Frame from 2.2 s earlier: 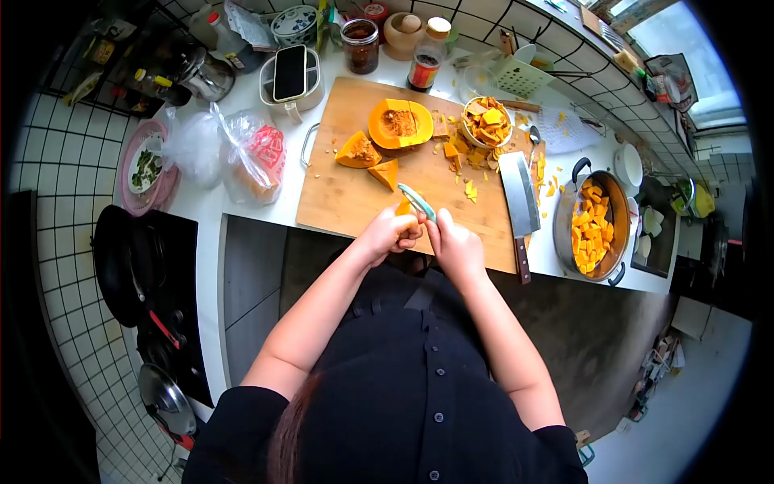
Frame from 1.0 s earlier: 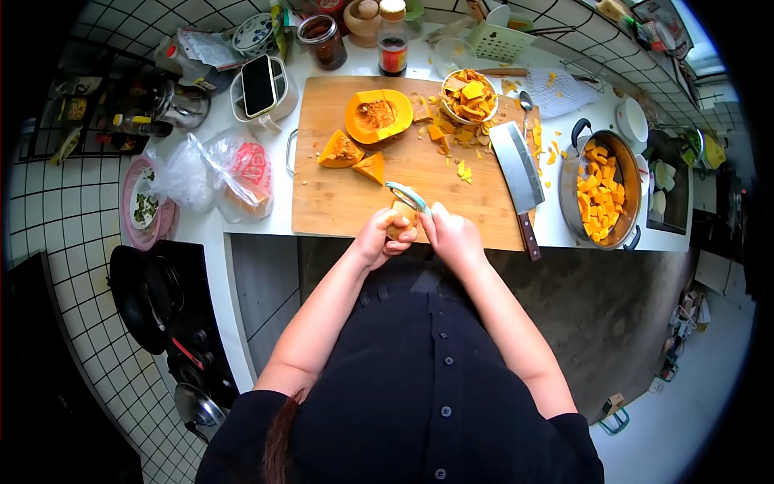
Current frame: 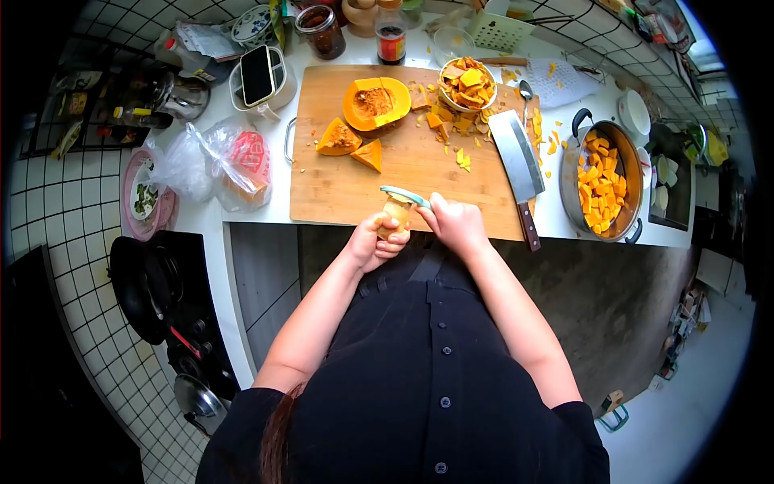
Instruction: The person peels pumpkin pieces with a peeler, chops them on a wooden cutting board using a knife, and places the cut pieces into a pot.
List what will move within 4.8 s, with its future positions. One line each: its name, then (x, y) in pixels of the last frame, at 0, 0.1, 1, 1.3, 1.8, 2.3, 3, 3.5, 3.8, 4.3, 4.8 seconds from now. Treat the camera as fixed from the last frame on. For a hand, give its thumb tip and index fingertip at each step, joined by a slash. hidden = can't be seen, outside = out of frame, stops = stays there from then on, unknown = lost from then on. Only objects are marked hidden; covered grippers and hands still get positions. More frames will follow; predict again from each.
mint green peeler: (409, 198) (410, 194) (406, 181) (409, 177) (411, 178) (454, 162) (415, 208) (423, 193) (416, 187) (475, 149) (403, 189)
pumpkin piece: (394, 215) (395, 213) (391, 199) (395, 195) (393, 195) (392, 200) (397, 218) (400, 212) (395, 206) (384, 219) (385, 199)
left hand: (393, 221)/(404, 225) (394, 220)/(405, 225) (397, 214)/(401, 215) (405, 207)/(404, 203) (405, 196)/(409, 201) (403, 205)/(406, 207) (406, 214)/(412, 222) (408, 220)/(407, 222) (400, 218)/(402, 214) (391, 235)/(395, 234) (386, 200)/(400, 206)
right hand: (418, 210)/(438, 211) (418, 209)/(438, 211) (410, 202)/(429, 208) (413, 197)/(430, 202) (413, 199)/(431, 203) (452, 185)/(455, 200) (427, 225)/(445, 225) (427, 208)/(446, 214) (420, 206)/(440, 212) (476, 168)/(478, 185) (417, 213)/(433, 213)

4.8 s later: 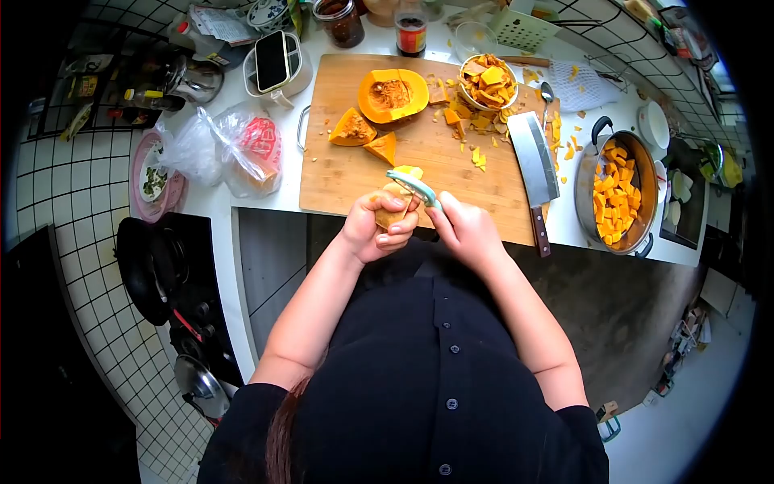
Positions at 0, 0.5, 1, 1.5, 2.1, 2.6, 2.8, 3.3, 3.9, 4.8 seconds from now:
mint green peeler: (416, 188) (477, 152) (424, 188) (477, 141) (447, 157) (469, 148) (454, 163) (431, 196) (437, 186) (440, 181)
pumpkin piece: (397, 197) (390, 187) (410, 198) (398, 193) (412, 169) (384, 163) (395, 165) (411, 181) stops
left hand: (398, 199)/(411, 206) (393, 195)/(404, 195) (414, 210)/(420, 211) (409, 212)/(410, 205) (406, 168)/(409, 153) (377, 151)/(402, 143) (383, 148)/(410, 134) (391, 152)/(422, 172) (402, 156)/(434, 179) (428, 188)/(433, 163)
right hand: (429, 213)/(445, 214) (476, 178)/(481, 192) (437, 210)/(458, 211) (482, 171)/(489, 180) (429, 192)/(431, 205) (463, 185)/(452, 194) (453, 201)/(454, 199) (445, 219)/(462, 217) (452, 201)/(471, 198) (454, 207)/(472, 205)

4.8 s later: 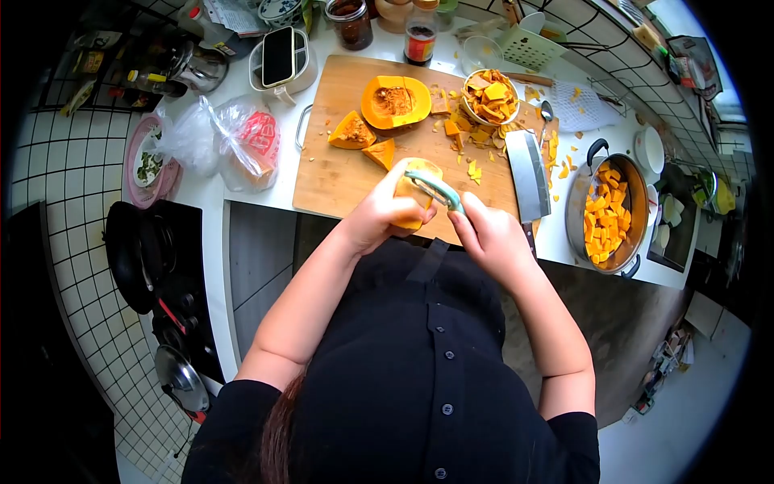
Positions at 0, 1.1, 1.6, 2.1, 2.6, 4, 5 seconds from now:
mint green peeler: (438, 191) (425, 191) (426, 186) (443, 160) (458, 177) (428, 183) (419, 193)
pumpkin piece: (414, 191) (404, 191) (411, 193) (419, 217) (400, 200) (418, 188) (406, 201)
left hand: (427, 198)/(433, 173) (416, 221)/(411, 172) (427, 221)/(421, 174) (426, 256)/(432, 209) (412, 203)/(417, 181) (435, 204)/(431, 187) (420, 212)/(421, 190)
right hand: (450, 218)/(467, 218) (432, 210)/(450, 200) (434, 199)/(459, 197) (449, 187)/(469, 189) (466, 209)/(475, 211) (439, 204)/(457, 195) (424, 225)/(441, 223)

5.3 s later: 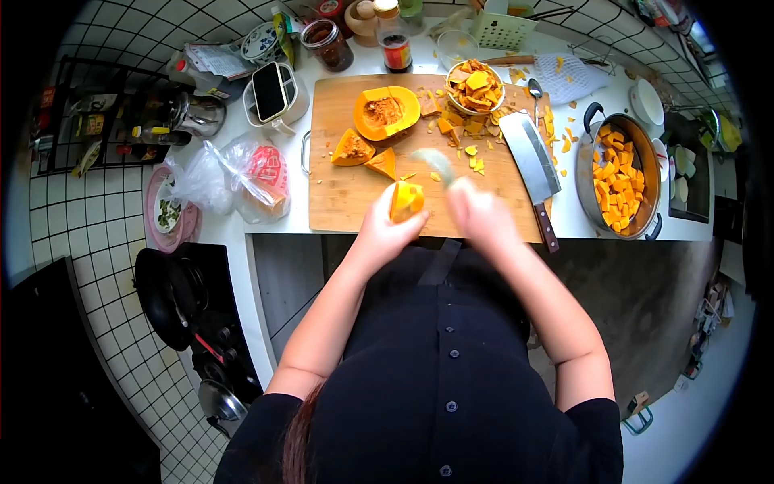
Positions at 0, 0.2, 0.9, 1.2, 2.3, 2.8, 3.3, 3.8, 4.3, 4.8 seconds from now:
mint green peeler: (437, 166) (482, 148) (426, 181) (464, 143) (419, 180) (474, 141) (446, 151) (436, 164) (447, 168) (403, 213)
pumpkin piece: (406, 201) (408, 201) (411, 195) (401, 194) (407, 193) (396, 195) (425, 215) (402, 197) (355, 195) (376, 196)
left hand: (425, 210)/(418, 196) (428, 211)/(420, 201) (426, 203)/(420, 187) (423, 197)/(412, 185) (429, 204)/(428, 189) (393, 178)/(417, 191) (416, 188)/(447, 178) (395, 182)/(413, 182) (324, 175)/(358, 175) (340, 174)/(371, 160)
right hand: (452, 192)/(464, 192) (490, 174)/(497, 181) (450, 193)/(465, 198) (471, 180)/(475, 187) (431, 216)/(449, 214) (483, 171)/(489, 180) (442, 198)/(439, 185) (426, 205)/(423, 206) (452, 198)/(453, 205) (418, 239)/(424, 228)

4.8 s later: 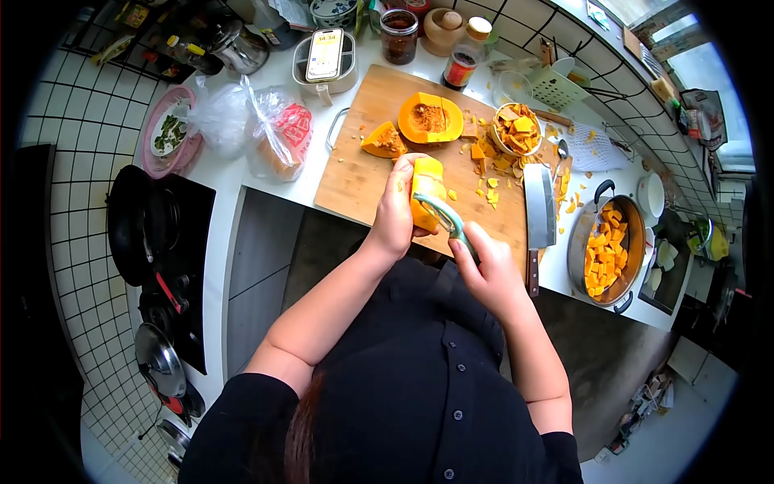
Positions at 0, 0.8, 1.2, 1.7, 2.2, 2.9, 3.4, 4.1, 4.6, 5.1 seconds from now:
mint green peeler: (444, 218) (449, 215) (454, 207) (453, 208) (454, 197) (457, 195) (458, 191) (460, 198) (459, 192) (459, 183)
pumpkin piece: (426, 194) (438, 189) (444, 175) (445, 181) (438, 174) (440, 182) (438, 183) (443, 196) stops
left hand: (401, 160)/(431, 159) (438, 223)/(440, 156) (449, 225)/(459, 133) (452, 227)/(460, 147) (457, 217)/(450, 140) (453, 224)/(452, 150) (447, 221)/(445, 146) (446, 235)/(448, 166) stops
right hand: (451, 246)/(458, 238) (458, 242)/(473, 235) (459, 233)/(475, 228) (463, 232)/(483, 228) (460, 222)/(477, 217) (465, 217)/(486, 213) (459, 224)/(478, 219) (472, 219)/(490, 216) (468, 217)/(488, 216) (467, 211)/(489, 211)

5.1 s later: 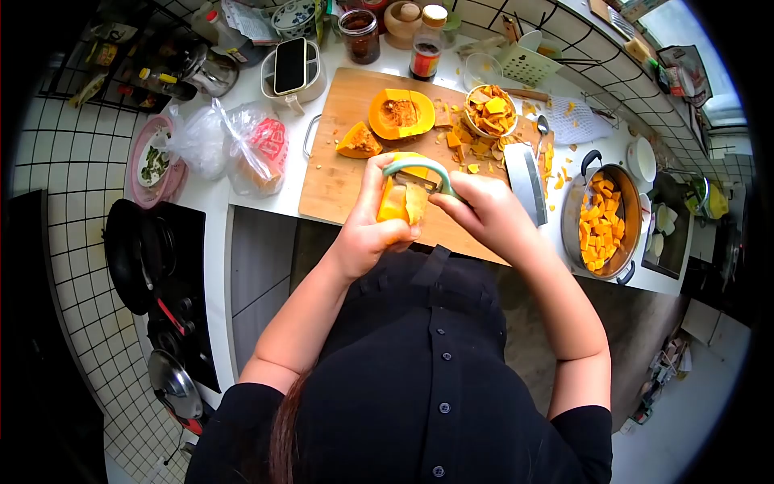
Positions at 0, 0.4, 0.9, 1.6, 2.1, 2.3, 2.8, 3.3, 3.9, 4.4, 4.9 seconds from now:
mint green peeler: (423, 174) (426, 177) (435, 175) (496, 145) (438, 193) (440, 195) (504, 150) (499, 148) (450, 194) (445, 197) (436, 203)
pumpkin piece: (403, 191) (403, 193) (410, 194) (412, 179) (425, 180) (428, 180) (437, 188) (433, 185) (430, 190) (434, 185) (436, 184)
left hand: (409, 229)/(404, 160) (410, 229)/(406, 162) (421, 224)/(419, 163) (420, 199)/(423, 171) (407, 162)/(428, 154) (409, 164)/(431, 156) (427, 166)/(446, 162) (449, 217)/(448, 161) (447, 218)/(442, 169) (444, 216)/(447, 167) (435, 213)/(443, 159)
right hand: (435, 202)/(458, 199) (438, 199)/(466, 192) (441, 198)/(466, 199) (494, 168)/(501, 181) (446, 224)/(459, 230) (448, 225)/(461, 227) (502, 176)/(513, 184) (511, 176)/(515, 157) (464, 225)/(470, 230) (456, 230)/(463, 231) (449, 226)/(467, 216)

